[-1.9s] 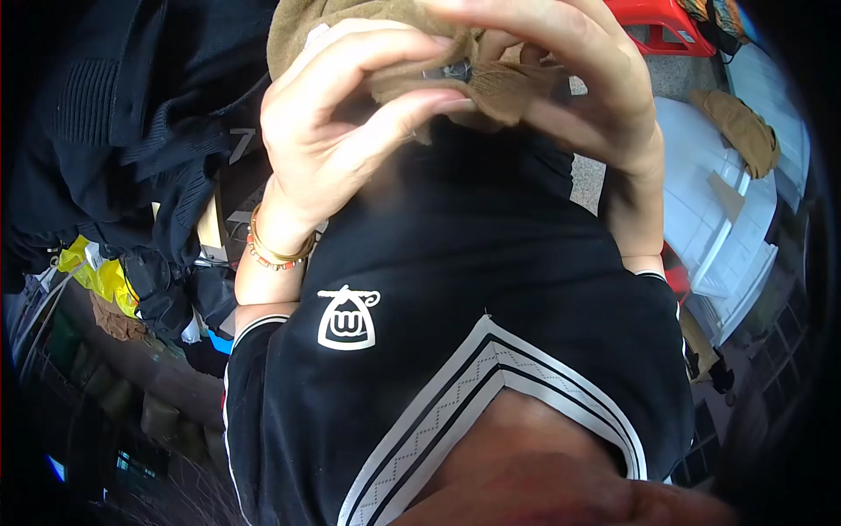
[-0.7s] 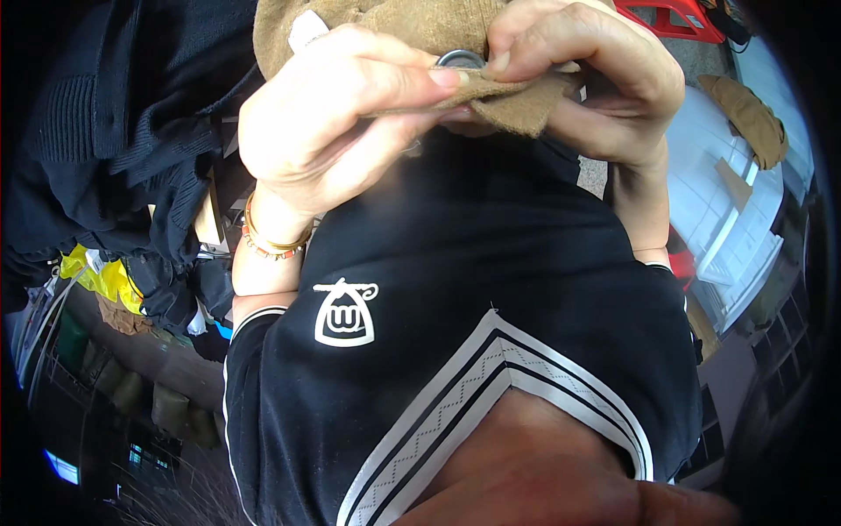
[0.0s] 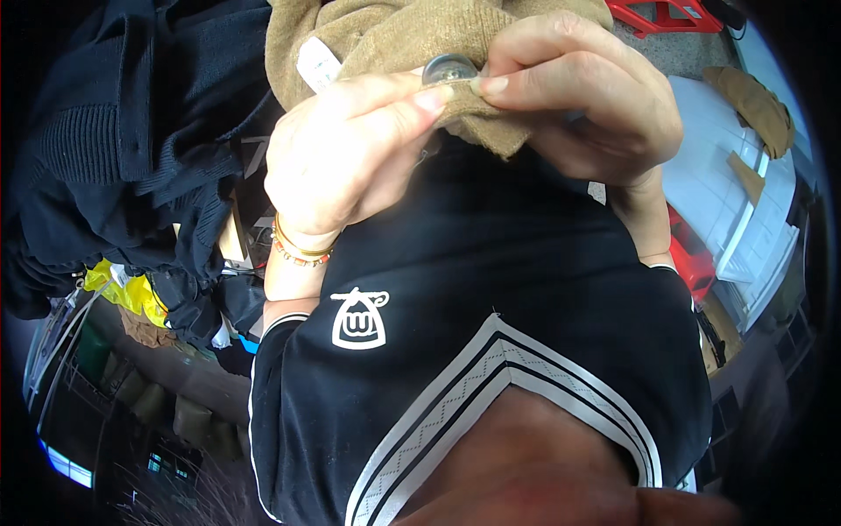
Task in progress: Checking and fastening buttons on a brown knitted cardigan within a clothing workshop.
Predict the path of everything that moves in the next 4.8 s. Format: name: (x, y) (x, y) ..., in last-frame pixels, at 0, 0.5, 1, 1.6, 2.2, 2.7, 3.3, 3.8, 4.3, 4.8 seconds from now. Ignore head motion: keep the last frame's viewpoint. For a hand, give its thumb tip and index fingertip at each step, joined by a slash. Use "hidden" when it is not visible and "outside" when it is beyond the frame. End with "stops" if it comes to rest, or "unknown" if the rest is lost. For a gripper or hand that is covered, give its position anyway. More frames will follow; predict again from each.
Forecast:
brown knitted cardigan: (407, 39) (429, 28) (438, 31) (432, 45) (352, 72) (376, 63) (408, 112) (412, 147) (449, 209) (500, 143)
small dark thread snips: hidden hidden hidden hidden hidden hidden (175, 232) (174, 288) (215, 262) (631, 120)
left hand: (435, 113)/(448, 97) (421, 95)/(429, 84) (443, 127)/(429, 84) (458, 107)/(451, 93) (368, 124)/(377, 118) (253, 256)/(266, 261) (208, 229)/(200, 231) (183, 291)/(185, 287) (345, 155)/(306, 102) (490, 156)/(485, 115)
right hand: (485, 106)/(491, 87) (499, 95)/(495, 87) (504, 123)/(503, 114) (513, 124)/(490, 115) (523, 97)/(488, 97) (529, 63)/(502, 52) (536, 173)/(522, 133) (536, 154)/(523, 120) (442, 156)/(378, 51) (643, 43)/(617, 35)

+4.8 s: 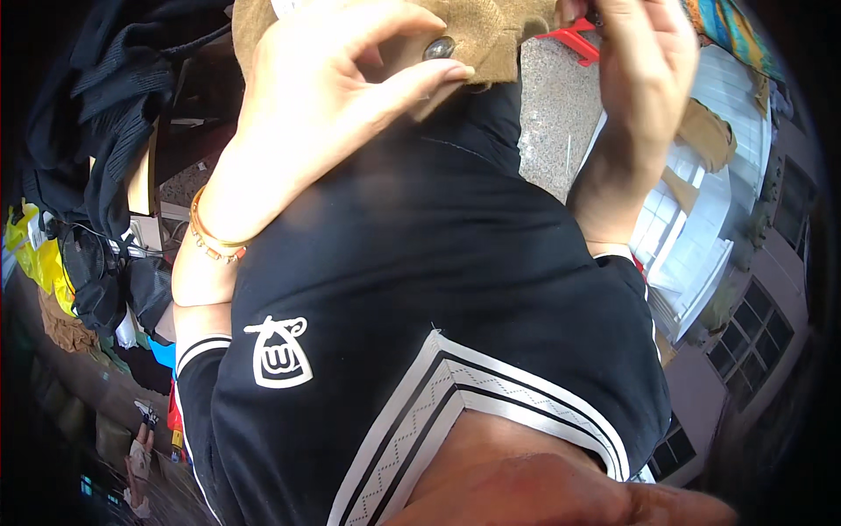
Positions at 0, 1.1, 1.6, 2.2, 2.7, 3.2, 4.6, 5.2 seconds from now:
brown knitted cardigan: (460, 37) (397, 62) (387, 66) (389, 70) (387, 56) outside (395, 2) outside
small dark thread snips: (591, 17) (511, 41) (433, 64) (427, 68) (424, 69) (290, 5) (80, 222) hidden
left hand: (442, 67)/(445, 21) (372, 62)/(381, 53) (373, 58)/(383, 48) (383, 63)/(386, 61) (378, 50)/(381, 57) (282, 34)/(318, 12) (83, 238)/(78, 231) unknown
right hand: outside (460, 48)/(475, 34) (466, 75)/(449, 22) (461, 71)/(453, 35) (479, 76)/(454, 42) (349, 30)/outside outside unknown

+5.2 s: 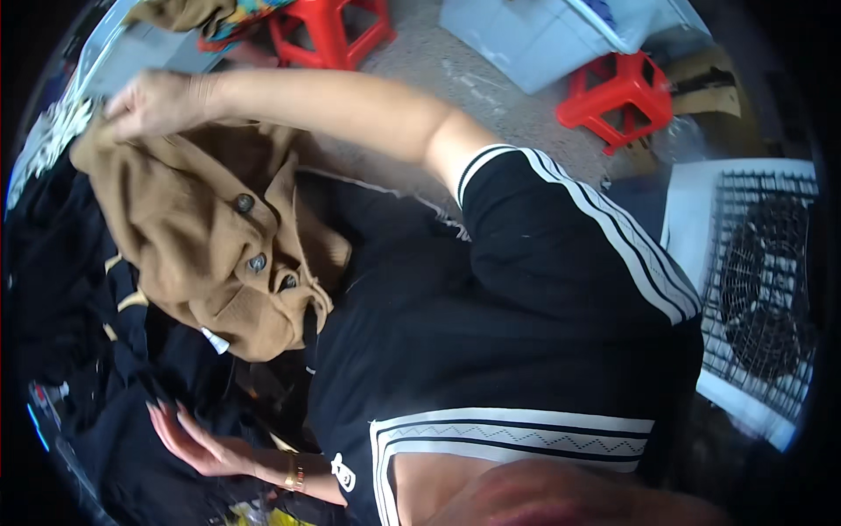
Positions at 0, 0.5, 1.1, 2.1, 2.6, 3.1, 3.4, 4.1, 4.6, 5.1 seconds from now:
brown knitted cardigan: (210, 230) (408, 28) (422, 47) hidden hidden hidden hidden hidden hidden hidden
brown knitted cardigan: hidden (218, 142) (218, 142) (203, 290) (179, 321) (132, 355) (250, 209) (178, 258) (234, 255) (257, 249)
left hand: (178, 417)/(154, 410) (271, 184)/(253, 157) (273, 195)/(248, 107) (252, 260)/(192, 268) (173, 324)/(169, 310) (213, 418)/(191, 378) (199, 244)/(188, 235) (148, 367)/(141, 335) (174, 265)/(171, 260) (177, 243)/(187, 249)

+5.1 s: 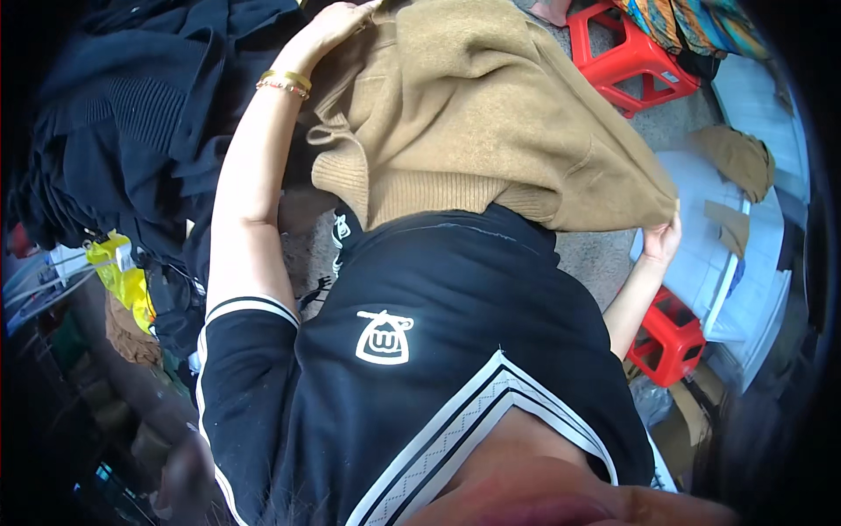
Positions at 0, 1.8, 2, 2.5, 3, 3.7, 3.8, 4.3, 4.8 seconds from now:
brown knitted cardigan: (473, 125) (519, 92) (372, 94) (455, 124) (496, 128) (518, 94) (533, 90) hidden (281, 195)
left hand: (379, 6)/(369, 19) outside (172, 65)/(179, 43) (208, 69)/(221, 54) (164, 50)/(184, 32) (157, 45)/(176, 28) (145, 34)/(163, 17) (439, 24)/outside (506, 75)/(500, 74)

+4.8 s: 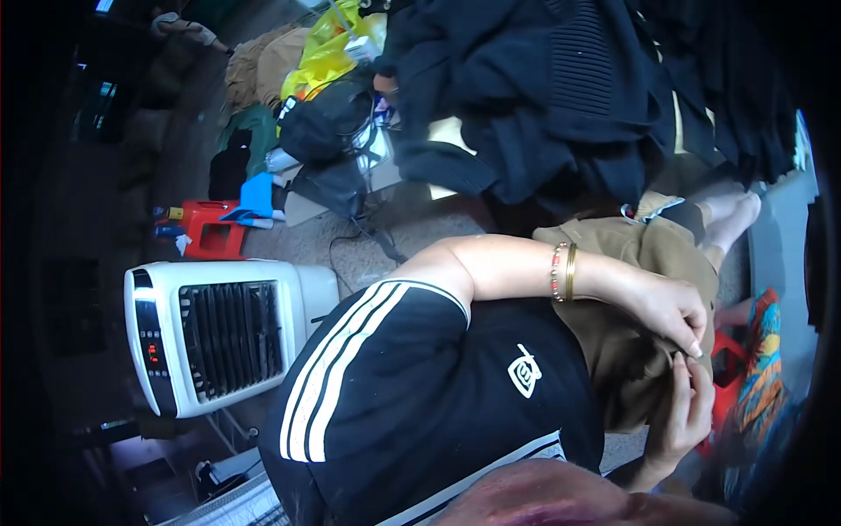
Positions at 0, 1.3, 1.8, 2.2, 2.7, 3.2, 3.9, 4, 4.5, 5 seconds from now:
brown knitted cardigan: (644, 322) (648, 305) (639, 303) stops
left hand: (687, 360)/(682, 351) (680, 324)/(692, 306) (669, 325)/(679, 310) (675, 322)/(682, 312) (685, 324)/(688, 317) (677, 329)/(686, 320) (674, 335)/(684, 325) (674, 335)/(683, 325) (681, 331)/(688, 319) (678, 335)/(684, 327)
right hand: (680, 374)/(685, 358) (679, 332)/(697, 317) (669, 336)/(685, 327) (675, 338)/(684, 332) (682, 342)/(696, 334) (678, 344)/(693, 335) (676, 349)/(690, 342) (677, 347)/(688, 343) (677, 344)/(693, 336) (673, 348)/(690, 346)

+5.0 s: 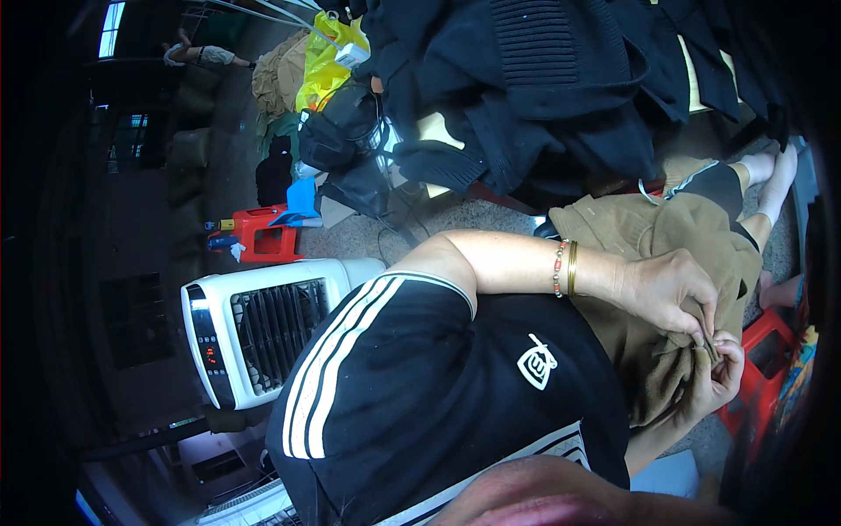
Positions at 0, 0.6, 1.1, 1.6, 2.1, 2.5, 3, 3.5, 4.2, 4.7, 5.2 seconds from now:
brown knitted cardigan: (657, 300) (662, 292) (687, 331) (691, 331) (671, 327) (658, 320) (692, 325) (674, 316) (665, 306) stops
left hand: (695, 340)/(703, 331) (697, 311)/(704, 314) (690, 297)/(701, 298) (698, 307)/(708, 309) (686, 284)/(694, 272) (645, 267)/(649, 260) (702, 354)/(716, 335) (721, 319)/(719, 323) (696, 334)/(712, 313) (687, 333)/(703, 316) (688, 341)/(698, 324)
right hand: (699, 347)/(717, 346) (706, 342)/(719, 345) (705, 338)/(710, 342) (695, 339)/(700, 349) (713, 369)/(742, 357) (689, 384)/(704, 369) (677, 423)/(691, 415) (704, 355)/(716, 347) (706, 341)/(731, 317) (699, 344)/(720, 333) (691, 347)/(714, 339)

